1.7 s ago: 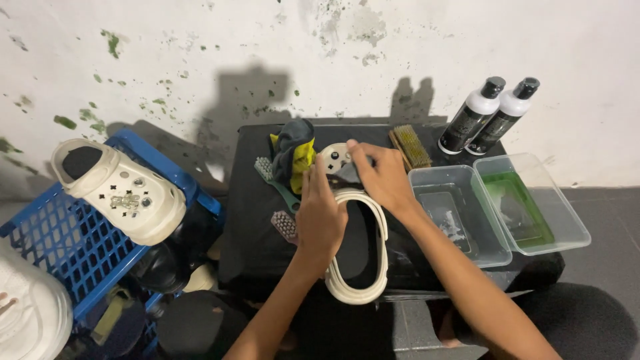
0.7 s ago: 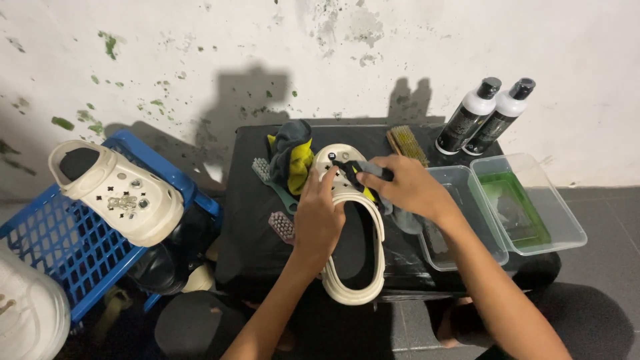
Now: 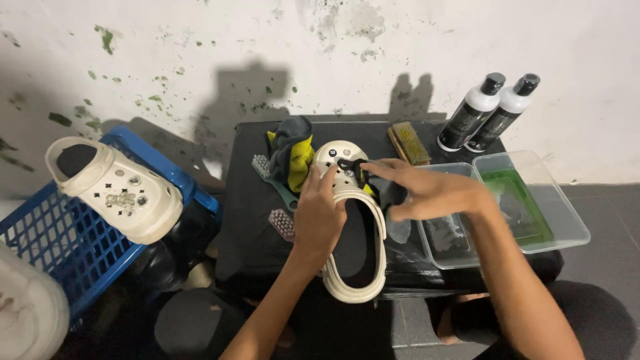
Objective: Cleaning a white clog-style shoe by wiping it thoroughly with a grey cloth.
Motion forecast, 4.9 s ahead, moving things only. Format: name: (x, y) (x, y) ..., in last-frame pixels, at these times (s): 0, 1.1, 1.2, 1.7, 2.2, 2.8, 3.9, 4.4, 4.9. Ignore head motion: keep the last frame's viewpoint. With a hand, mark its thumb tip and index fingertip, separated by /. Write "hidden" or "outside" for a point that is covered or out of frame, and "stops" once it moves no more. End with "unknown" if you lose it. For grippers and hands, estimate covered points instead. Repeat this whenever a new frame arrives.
grey cloth: (387, 197) (332, 148) (329, 150) (333, 176) (319, 164) (349, 145) (389, 208) (370, 164) (332, 156)
left hand: (342, 198)/(333, 166) (343, 198)/(324, 168) (342, 200)/(322, 168) (343, 199)/(312, 155) (344, 196)/(305, 154) (345, 200)/(316, 154) (341, 200)/(323, 159) (342, 195)/(323, 156) (344, 199)/(313, 153)
right hand: (391, 220)/(364, 168) (321, 156)/(318, 145) (316, 162)/(313, 148) (311, 160)/(317, 183) (307, 162)/(307, 154) (350, 137)/(353, 132) (375, 209)/(369, 172) (363, 165)/(351, 138) (324, 158)/(312, 152)

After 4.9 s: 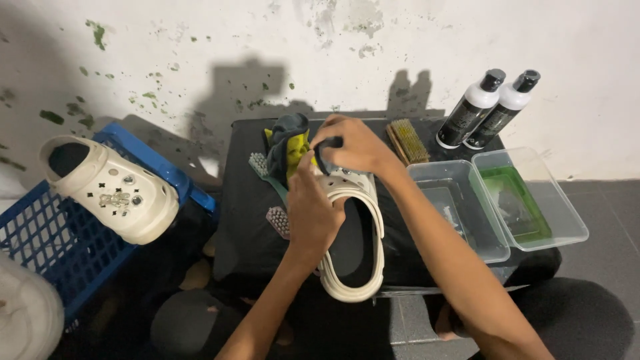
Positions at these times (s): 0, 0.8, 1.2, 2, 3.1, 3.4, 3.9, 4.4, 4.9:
grey cloth: (330, 153) (320, 162) (356, 152) (376, 182) (351, 168) (345, 161) (360, 153) (380, 183) (352, 158)
left hand: (343, 196)/(311, 150) (346, 196)/(298, 148) (342, 198)/(309, 150) (342, 195)/(323, 158) stops
right hand: (323, 155)/(310, 149) (305, 169)/(310, 171) (354, 145)/(344, 132) (373, 182)/(372, 165) (350, 175)/(334, 165) (343, 163)/(329, 157) (352, 146)/(344, 133) (366, 174)/(366, 159) (347, 158)/(339, 144)

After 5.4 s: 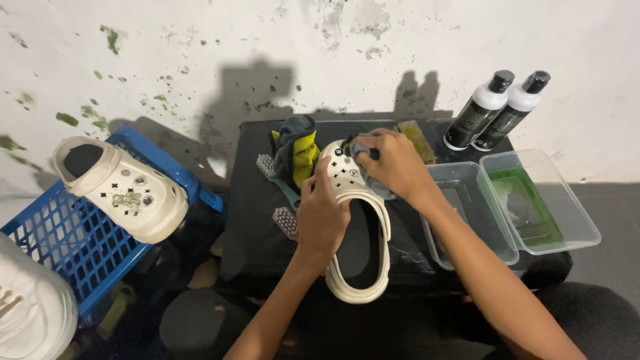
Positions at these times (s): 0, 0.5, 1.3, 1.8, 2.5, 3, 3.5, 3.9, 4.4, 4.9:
grey cloth: (364, 158) (365, 160) (363, 156) (367, 168) (382, 179) (378, 169) (366, 160) (343, 151) (327, 171) (320, 174)
left hand: (346, 199)/(326, 159) (347, 197)/(336, 165) (344, 198)/(339, 177) (344, 199)/(339, 176) (345, 198)/(339, 177) (344, 198)/(339, 177) (348, 196)/(332, 169) (349, 199)/(320, 156) (353, 196)/(305, 154) (349, 194)/(304, 151)
right hand: (359, 155)/(354, 141) (361, 156)/(357, 142) (358, 151)/(355, 138) (365, 170)/(363, 158) (387, 203)/(367, 153) (383, 187)/(366, 151) (380, 173)/(359, 141) (345, 148)/(324, 136) (332, 173)/(313, 179) (321, 178)/(308, 179)

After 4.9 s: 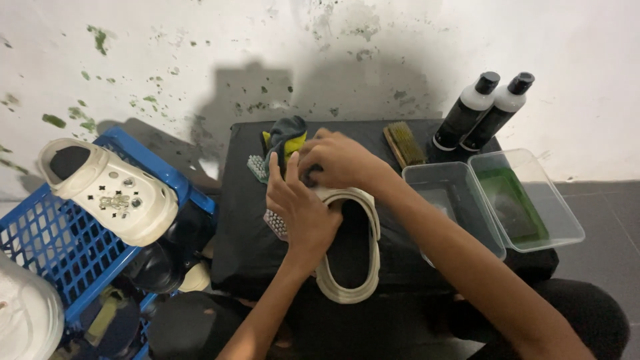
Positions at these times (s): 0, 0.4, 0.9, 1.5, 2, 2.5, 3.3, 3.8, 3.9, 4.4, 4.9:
grey cloth: (312, 174) (342, 144) (365, 173) (363, 166) (318, 169) (310, 164) (377, 194) (345, 157) (344, 155) (359, 165) (368, 179)
left hand: (341, 194)/(296, 152) (344, 198)/(303, 152) (342, 199)/(309, 158) (343, 194)/(313, 156) (349, 196)/(294, 154) (343, 199)/(293, 153) (343, 190)/(311, 153) (345, 190)/(315, 157) stops
right hand: (313, 178)/(300, 179) (340, 147)/(334, 133) (358, 175)/(368, 165) (358, 159)/(357, 140) (313, 184)/(307, 182) (303, 174)/(307, 165) (363, 175)/(386, 196) (353, 177)/(320, 151) (358, 176)/(328, 148) (355, 174)/(363, 157) (372, 192)/(365, 156)

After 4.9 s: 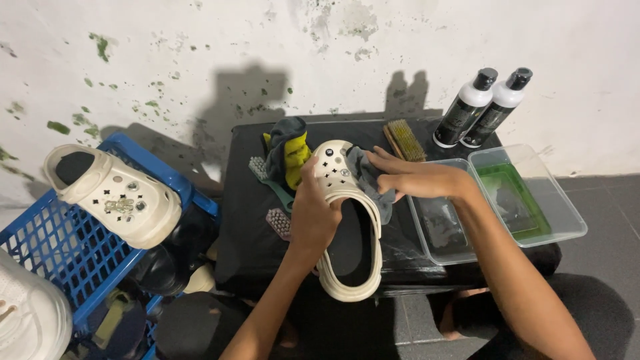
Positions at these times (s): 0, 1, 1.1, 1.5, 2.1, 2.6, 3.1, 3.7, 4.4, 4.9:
grey cloth: (368, 177) (319, 152) (311, 158) (324, 156) (345, 154) (360, 169) (361, 168) (319, 145) (332, 152) (341, 157)
left hand: (343, 191)/(315, 156) (341, 193)/(307, 149) (341, 196)/(300, 151) (348, 192)/(293, 155) (345, 199)/(299, 154) (343, 197)/(308, 159) (345, 193)/(312, 152) (345, 194)/(309, 150) (348, 192)/(290, 155) (348, 199)/(300, 154)
right hand: (372, 190)/(364, 154) (310, 156)/(301, 152) (302, 162)/(298, 162) (303, 191)/(315, 194) (341, 148)/(336, 134) (363, 167)/(373, 166) (359, 166)/(372, 171) (315, 148)/(308, 143) (302, 182)/(304, 176) (339, 149)/(339, 131)

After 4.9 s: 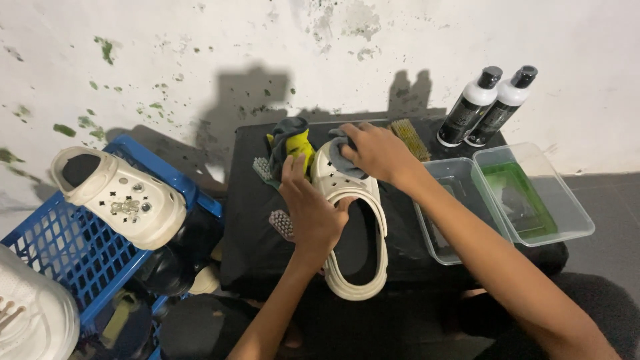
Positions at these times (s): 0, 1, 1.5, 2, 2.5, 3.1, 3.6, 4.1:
grey cloth: (345, 156) (348, 150) (316, 175) (331, 153) (356, 171) (347, 148) (311, 172) (327, 156)
left hand: (352, 199)/(304, 154) (350, 195)/(312, 156) (351, 193)/(297, 155) (347, 199)/(298, 155) (347, 197)/(309, 157) (353, 196)/(320, 155) (354, 197)/(307, 156) (352, 200)/(305, 156)
right hand: (342, 148)/(342, 131) (346, 144)/(354, 133) (318, 181)/(311, 189) (326, 149)/(326, 138) (358, 163)/(382, 187) (350, 139)/(363, 138) (301, 189)/(304, 177) (325, 160)/(311, 146)

